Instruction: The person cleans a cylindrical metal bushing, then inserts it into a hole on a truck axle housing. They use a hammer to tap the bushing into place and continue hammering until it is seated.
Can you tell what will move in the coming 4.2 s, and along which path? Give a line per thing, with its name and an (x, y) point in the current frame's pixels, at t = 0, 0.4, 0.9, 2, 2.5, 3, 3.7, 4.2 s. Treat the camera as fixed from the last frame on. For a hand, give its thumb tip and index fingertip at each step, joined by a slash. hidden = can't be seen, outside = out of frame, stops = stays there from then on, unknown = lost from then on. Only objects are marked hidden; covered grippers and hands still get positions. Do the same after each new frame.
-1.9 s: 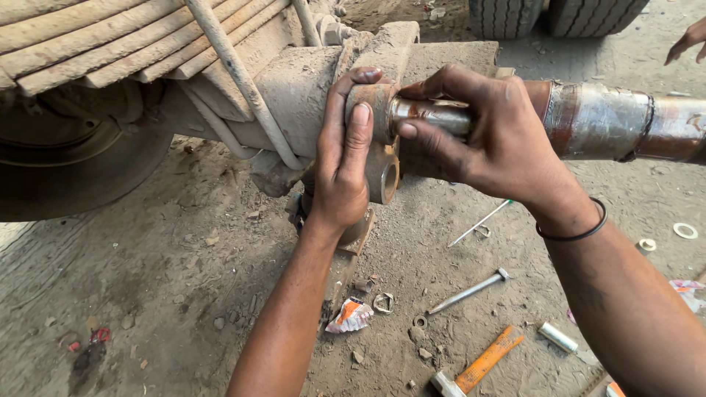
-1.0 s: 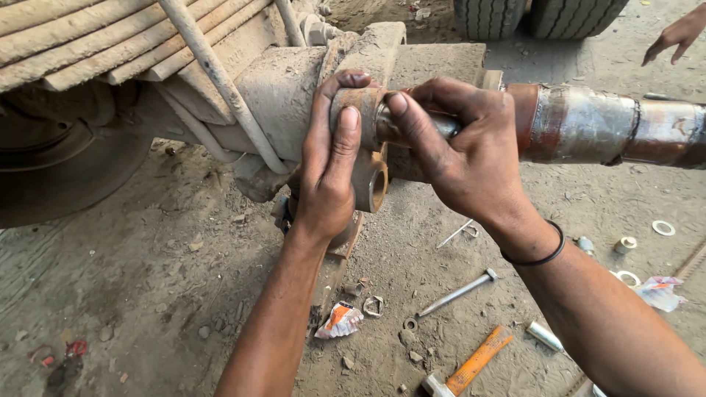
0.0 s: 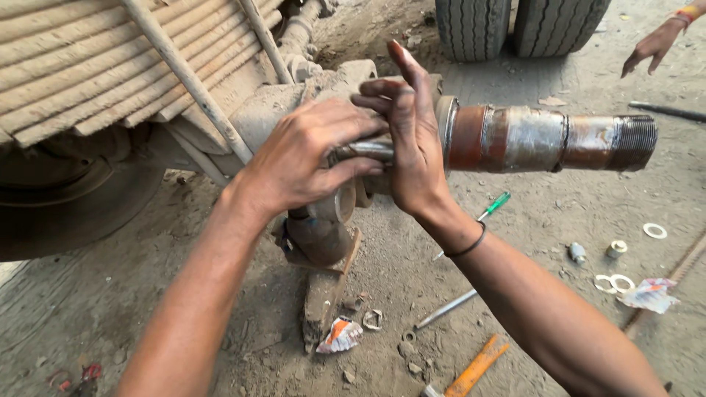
shiny cylindrical metal bushing: (366, 150) (356, 148) (375, 150) (373, 152) (373, 148) (369, 148) (386, 148) (381, 152)
left hand: (374, 170)/(383, 131) (369, 173)/(377, 129) (375, 177)/(381, 132) (382, 174)/(373, 120) (375, 174)/(379, 131) (384, 176)/(389, 126) (386, 178)/(383, 133) (384, 177)/(380, 136)
right hand: (406, 92)/(398, 42) (387, 97)/(392, 46) (466, 80)/(441, 24) (468, 120)/(467, 53) (406, 72)/(402, 26) (400, 81)/(382, 56) (414, 101)/(388, 98) (508, 38)/(444, 31)

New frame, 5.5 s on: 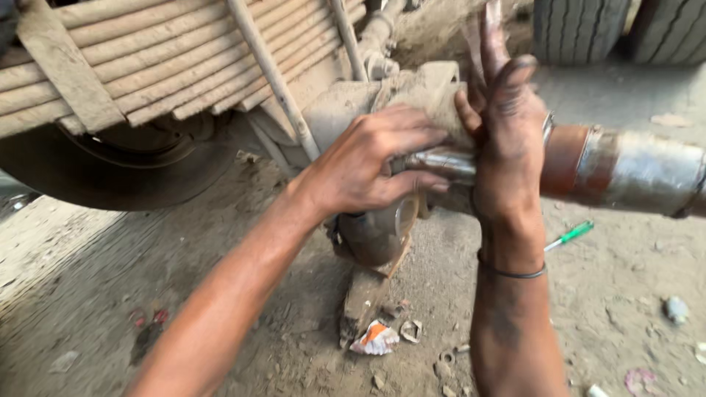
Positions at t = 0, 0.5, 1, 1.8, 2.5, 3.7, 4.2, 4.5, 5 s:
shiny cylindrical metal bushing: (439, 163) (460, 156) (443, 153) stops
dark grey rag: (6, 24) (6, 24) (6, 24) (293, 258) (280, 264) (79, 4) hidden hidden hidden
left hand: (445, 191)/(451, 146) (453, 190)/(452, 143) outside (316, 249)/(315, 249) (242, 252)/(268, 242) (95, 26)/(49, 19) unknown
right hand: (526, 95)/(502, 72) outside/(579, 81) outside/(619, 89) (322, 312)/(317, 275) (327, 285)/(336, 252) (309, 279)/(306, 269) (555, 371)/(541, 350) outside outside

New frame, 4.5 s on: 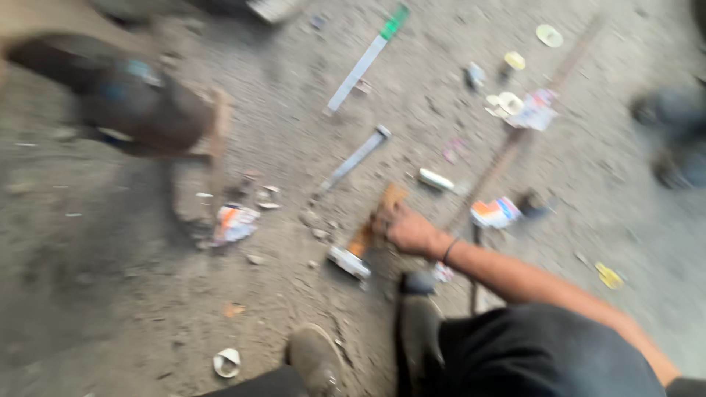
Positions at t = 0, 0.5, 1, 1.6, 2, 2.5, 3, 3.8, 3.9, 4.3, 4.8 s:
hammer with orange handle: (365, 236) (324, 284) hidden hidden hidden hidden hidden hidden hidden hidden hidden
right hand: (395, 236)/(382, 224) (339, 259)/(342, 248) (170, 33)/(244, 89) outside/(50, 71) outside/(120, 38) (119, 18)/(165, 43) (60, 68)/(122, 75) (74, 30)/(130, 37) (66, 33)/(130, 37) (48, 23)/(118, 46) outside

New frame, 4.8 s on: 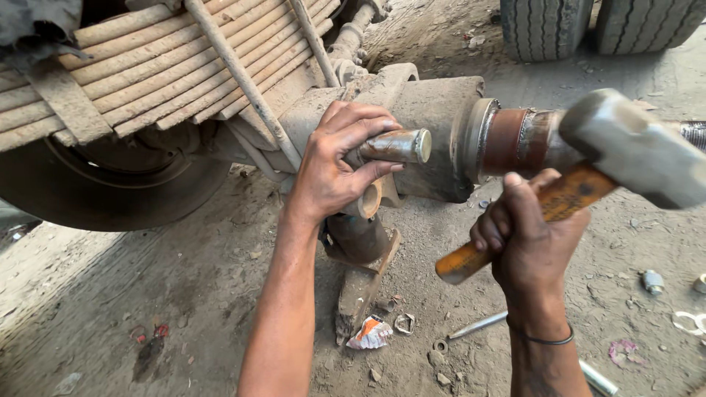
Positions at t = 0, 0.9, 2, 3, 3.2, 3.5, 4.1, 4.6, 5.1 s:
hammer with orange handle: (574, 190) (505, 196) (593, 207) (561, 212) (475, 188) (531, 221) (472, 183) (474, 185) (480, 183)
left hand: (402, 175)/(398, 128) (401, 174)/(389, 117) (303, 120)/(353, 105) (299, 121)/(351, 104) stops
right hand: (499, 176)/(515, 195) (457, 200)/(465, 221) (517, 191)/(523, 210) (482, 196)/(486, 211) (444, 200)/(455, 213) (471, 193)/(472, 210) (441, 194)/(448, 211) (443, 203)/(454, 214) (445, 199)/(458, 210)

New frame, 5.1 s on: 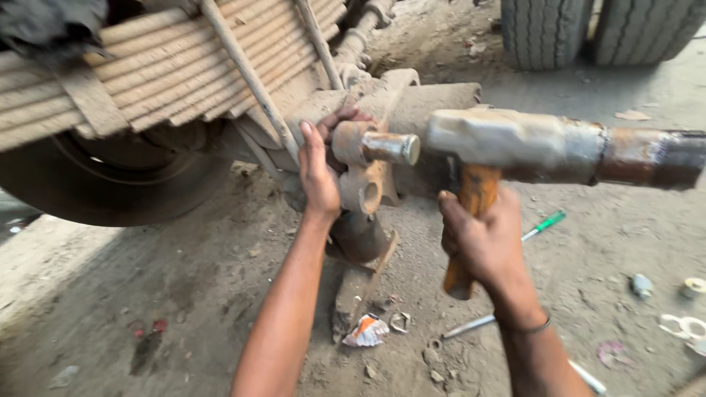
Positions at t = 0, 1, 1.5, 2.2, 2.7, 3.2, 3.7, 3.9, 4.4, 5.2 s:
hammer with orange handle: (480, 187) (584, 208) (557, 210) (459, 191) (465, 184) (500, 253) (490, 257) (471, 211) (464, 207) (487, 202)
right hand: (447, 202)/(459, 213) (512, 206)/(520, 224) (492, 205)/(499, 224) (430, 201)/(438, 206) (435, 197)/(444, 206) (459, 224)/(462, 213) (459, 221)/(465, 203) (451, 219)/(451, 207) (445, 208)/(453, 200) (495, 215)/(469, 234)

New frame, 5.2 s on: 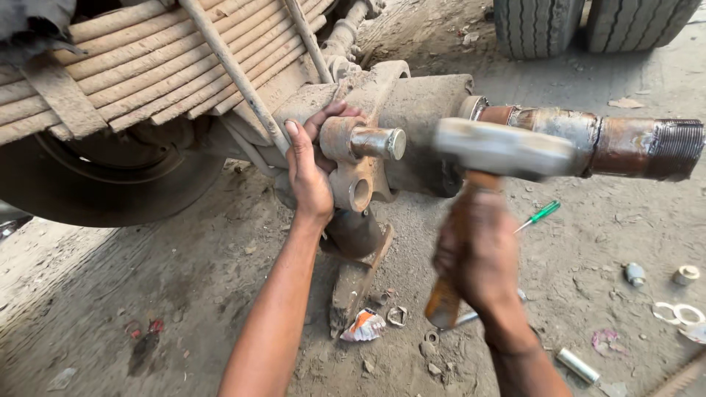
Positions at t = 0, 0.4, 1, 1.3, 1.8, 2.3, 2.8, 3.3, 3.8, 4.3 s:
hammer with orange handle: (480, 198) (451, 201) (591, 272) (596, 215) (470, 203) (474, 204) (646, 261) (602, 278) (520, 209) (466, 215)
left hand: (286, 128)/(339, 108) (283, 128)/(340, 109) (275, 131)/(334, 108) (277, 130)/(337, 108) (273, 130)/(326, 100) (276, 132)/(327, 102) (268, 138)/(319, 104) (271, 136)/(322, 106) (270, 136)/(322, 103) (276, 141)/(328, 110)
right hand: (488, 211)/(462, 231) (479, 200)/(461, 221) (504, 211)/(481, 233) (564, 219)/(525, 245) (467, 204)/(459, 235) (459, 211)/(435, 237) (641, 226)/(565, 237) (618, 226)/(562, 241) (523, 221)/(499, 253) (471, 221)/(453, 254)

